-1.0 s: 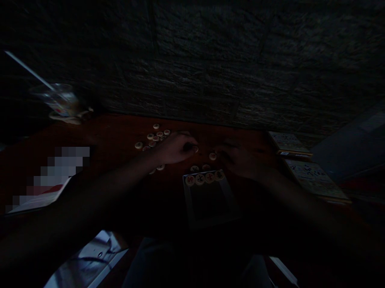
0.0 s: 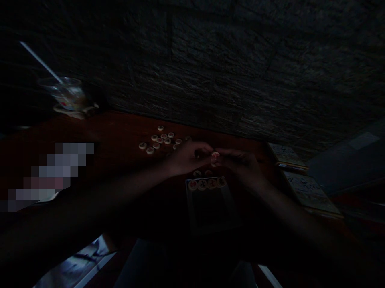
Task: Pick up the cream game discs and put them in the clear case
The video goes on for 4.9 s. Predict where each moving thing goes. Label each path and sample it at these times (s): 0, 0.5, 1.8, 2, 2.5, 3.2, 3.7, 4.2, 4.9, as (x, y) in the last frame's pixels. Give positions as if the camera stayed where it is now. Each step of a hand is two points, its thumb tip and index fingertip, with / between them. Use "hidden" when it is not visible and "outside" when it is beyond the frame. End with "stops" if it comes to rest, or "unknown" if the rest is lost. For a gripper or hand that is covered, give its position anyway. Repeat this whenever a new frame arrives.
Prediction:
left hand: (218, 158)/(217, 158) (221, 161)/(222, 162) (223, 158)/(223, 162) (223, 161)/(223, 162) (224, 166)/(221, 157) (221, 155)/(220, 161) (223, 162)/(223, 159) (223, 167)/(221, 150) (224, 157)/(222, 151)

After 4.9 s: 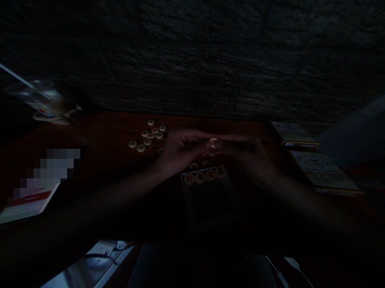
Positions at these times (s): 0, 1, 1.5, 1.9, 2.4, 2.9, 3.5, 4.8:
right hand: (216, 142)/(213, 137) (215, 147)/(216, 136) (215, 146)/(216, 136) (215, 146)/(216, 136) (215, 147)/(215, 136) (216, 148)/(215, 136) (213, 150)/(213, 137) (216, 147)/(215, 137)

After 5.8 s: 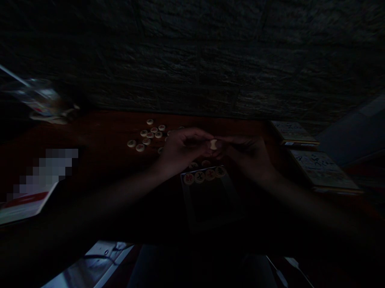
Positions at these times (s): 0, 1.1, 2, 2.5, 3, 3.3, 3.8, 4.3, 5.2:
cream game disc with red character: (214, 144) (214, 145) (215, 148) (215, 144) (216, 142) (216, 142) (217, 145) (215, 144) (200, 174)
left hand: (219, 146)/(215, 141) (221, 156)/(220, 140) (222, 150)/(222, 144) (222, 154)/(221, 139) (219, 148)/(218, 135) (220, 146)/(216, 140) (221, 145)/(218, 142) (220, 141)/(223, 143) (203, 128)/(206, 138)
right hand: (215, 145)/(211, 141) (213, 150)/(211, 144) (214, 147)/(214, 149) (214, 146)/(212, 143) (215, 147)/(213, 140) (216, 148)/(216, 140) (215, 152)/(211, 140) (214, 153)/(213, 139) (203, 181)/(199, 173)

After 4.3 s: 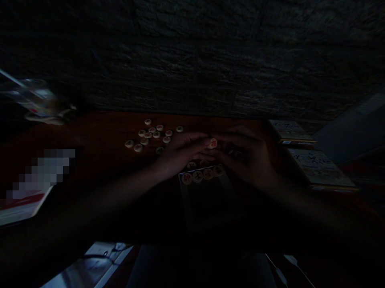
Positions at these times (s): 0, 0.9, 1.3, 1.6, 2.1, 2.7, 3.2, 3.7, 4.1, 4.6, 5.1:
cream game disc with red character: (212, 143) (197, 174) hidden hidden hidden (189, 190) stops
cream game disc with red character: hidden hidden hidden hidden hidden hidden (170, 145) (170, 145) (170, 145) (170, 146) (191, 140)
left hand: (217, 140)/(221, 143) (200, 127)/(204, 137) (204, 130)/(207, 145) (205, 132)/(207, 145) (205, 132)/(207, 145) (193, 121)/(197, 134) (147, 95)/(156, 103) (160, 116)/(166, 115) (154, 119)/(156, 117) (173, 149)/(177, 143) (192, 147)/(197, 136)
right hand: (212, 152)/(210, 138) (201, 180)/(196, 173) (195, 196)/(189, 197) (193, 196)/(186, 198) (194, 191)/(186, 195) (211, 156)/(210, 160) (224, 140)/(220, 141) (225, 140)/(219, 142) (225, 140)/(220, 143) (224, 141)/(219, 143) (221, 136)/(218, 142)

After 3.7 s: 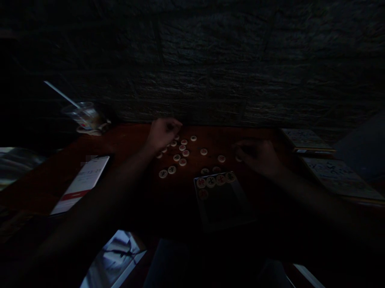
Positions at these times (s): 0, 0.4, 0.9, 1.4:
cream game disc with red character: (185, 153) (185, 153) (185, 153) (204, 148)
left hand: (177, 127)/(182, 126) (171, 130)/(173, 128) (188, 156)/(191, 151) (206, 155)/(210, 145)

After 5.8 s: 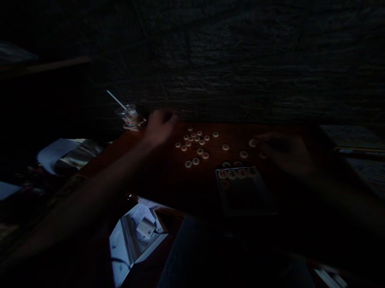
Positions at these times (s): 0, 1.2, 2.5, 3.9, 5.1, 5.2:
left hand: (178, 117)/(180, 122) (249, 140)/(254, 139) (252, 143)/(253, 142) (254, 146)/(253, 142) stops
right hand: (251, 142)/(253, 142) (253, 142)/(253, 142) (248, 143)/(249, 143) (248, 142)/(246, 147) stops

